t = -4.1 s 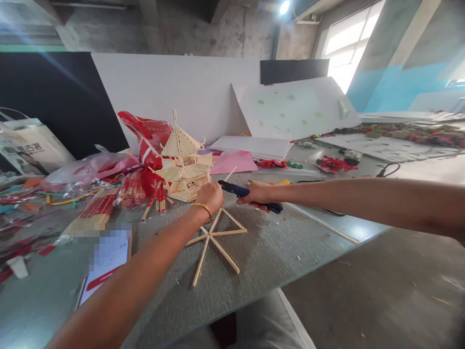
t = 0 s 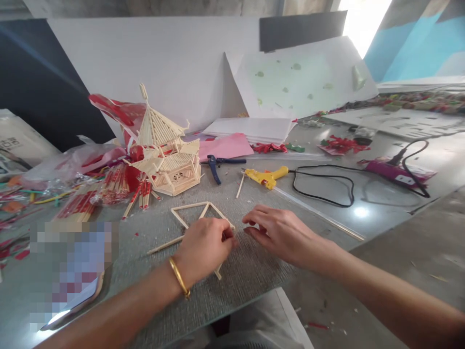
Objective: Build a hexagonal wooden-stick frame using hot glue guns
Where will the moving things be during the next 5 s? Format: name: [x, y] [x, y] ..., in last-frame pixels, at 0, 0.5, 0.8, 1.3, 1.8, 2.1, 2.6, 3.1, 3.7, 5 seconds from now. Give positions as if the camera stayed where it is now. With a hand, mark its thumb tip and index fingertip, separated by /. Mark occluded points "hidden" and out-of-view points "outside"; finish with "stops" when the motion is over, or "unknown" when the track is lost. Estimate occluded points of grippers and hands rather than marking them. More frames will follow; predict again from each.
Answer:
hexagonal wooden-stick frame: [198, 219] [192, 232] [191, 234] [185, 230] stops
short wooden stick: hidden [177, 268] [164, 270] [163, 247] [189, 260] [204, 267] [196, 274] [198, 274] [203, 271] [210, 263]
left hand: [234, 239]/[230, 246] [170, 277]/[174, 283] [160, 269]/[164, 279] [167, 248]/[165, 256] [214, 253]/[209, 261] [191, 247]/[186, 248] [189, 252]/[185, 253] [188, 250]/[186, 251] [196, 266]/[197, 273] [200, 266]/[199, 277]
right hand: [249, 227]/[245, 228] [212, 205]/[204, 205] [213, 209]/[212, 213] [227, 214]/[225, 214] [219, 251]/[224, 256] [223, 257]/[227, 263] [215, 264]/[222, 272] [215, 268]/[221, 271] [218, 272]/[219, 272] [229, 251]/[222, 255]

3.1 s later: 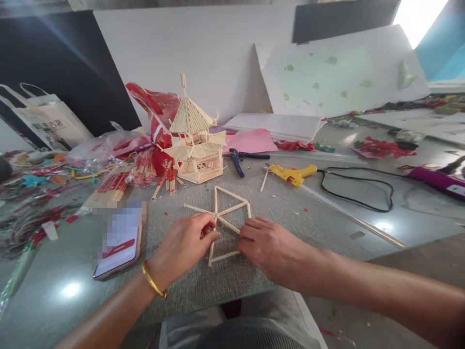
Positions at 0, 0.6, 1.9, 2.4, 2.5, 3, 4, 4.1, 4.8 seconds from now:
short wooden stick: [227, 256] [232, 254] [239, 248] [235, 257] [234, 255] [230, 257] [242, 252] [241, 251] [238, 249]
left hand: [218, 233]/[216, 234] [226, 248]/[226, 255] [230, 249]/[228, 259] [208, 262]/[214, 259] [208, 264]/[216, 263] [212, 262]/[220, 263] [234, 254]/[233, 263] [233, 251]/[232, 261] [229, 247]/[227, 257]
right hand: [244, 253]/[249, 257] [247, 257]/[247, 258] [258, 239]/[250, 243] [259, 245]/[255, 250] [254, 251]/[256, 254] [249, 255]/[250, 259] [256, 241]/[251, 243] stops

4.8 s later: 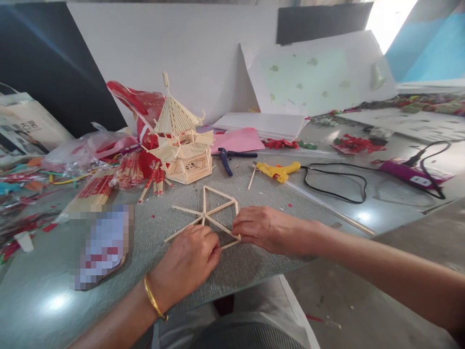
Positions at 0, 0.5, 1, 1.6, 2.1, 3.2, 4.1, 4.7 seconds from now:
short wooden stick: [225, 246] [226, 245] [227, 246] [227, 247] [227, 246] [217, 256] [222, 256] [232, 263]
left hand: [216, 245]/[215, 255] [218, 242]/[217, 250] [216, 245]/[217, 252] [217, 244]/[216, 253] [216, 243]/[216, 252] [187, 241]/[187, 240] [184, 235]/[184, 244] [199, 244]/[200, 245]
right hand: [242, 237]/[238, 243] [244, 237]/[237, 243] [244, 238]/[238, 242] [245, 239]/[238, 243] [247, 238]/[245, 244] [236, 245]/[234, 247] [248, 239]/[245, 241] [254, 175]/[258, 181]

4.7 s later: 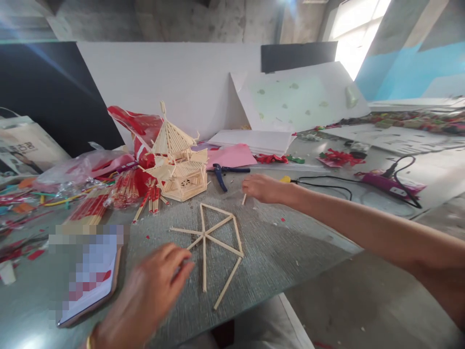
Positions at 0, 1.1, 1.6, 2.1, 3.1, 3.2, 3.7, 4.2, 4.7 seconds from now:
short wooden stick: [227, 283] [161, 282] [152, 298] [152, 298] [161, 282] [162, 287] [159, 253] [158, 256] [156, 260]
short wooden stick: [245, 196] [218, 277] [233, 265] [238, 268] [251, 232] [252, 229] [246, 262] [223, 270] [238, 263]
left hand: [193, 265]/[194, 265] [157, 285]/[157, 296] [221, 275]/[222, 282] [226, 274]/[226, 284] [156, 290]/[153, 300] [155, 293]/[152, 307] [151, 255]/[150, 265] [207, 257]/[207, 261] [222, 262]/[223, 272]
right hand: [247, 189]/[251, 196] [236, 273]/[240, 277] [241, 244]/[238, 251] [249, 244]/[243, 250] unknown

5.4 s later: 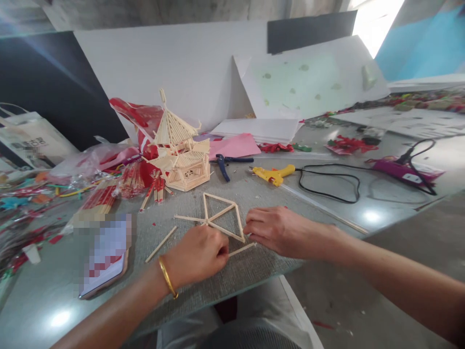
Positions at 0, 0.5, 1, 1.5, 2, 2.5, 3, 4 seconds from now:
short wooden stick: [238, 250] [234, 251] [233, 253] [224, 259] [224, 258] [225, 257] [233, 252] hidden
left hand: [221, 253]/[224, 261] [221, 253]/[221, 263] [222, 253]/[220, 263] [196, 250]/[200, 249] [177, 244]/[181, 241] [178, 240]/[182, 239] [222, 251]/[225, 259] [237, 248]/[240, 256]
right hand: [252, 236]/[254, 241] [252, 243]/[255, 247] [251, 245]/[253, 249] [252, 242]/[255, 249] [254, 240]/[255, 249] [254, 240]/[255, 249] [251, 243]/[253, 249] [251, 246]/[258, 248]

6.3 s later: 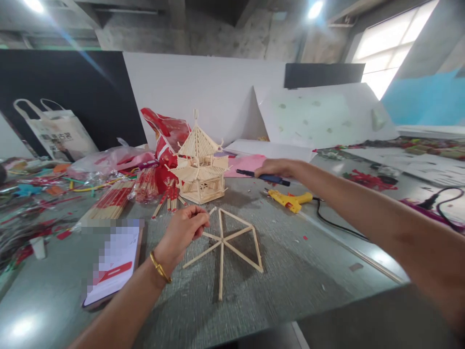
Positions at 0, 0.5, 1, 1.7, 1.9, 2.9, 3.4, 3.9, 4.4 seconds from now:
blue-handled cutter: hidden [299, 243] [274, 262] [269, 260] [268, 260] [267, 256] [269, 245] [261, 235] [284, 211]
short wooden stick: [210, 213] [210, 223] [215, 221] [217, 216] [217, 216] [218, 219] [221, 214] [219, 208] [239, 194]
left hand: [210, 217]/[207, 221] [217, 219]/[215, 223] [219, 220]/[217, 226] [220, 218]/[215, 217] [218, 218]/[213, 214] [220, 219]/[214, 212] [219, 218]/[216, 227] [217, 211]/[217, 218] [241, 193]/[241, 204]

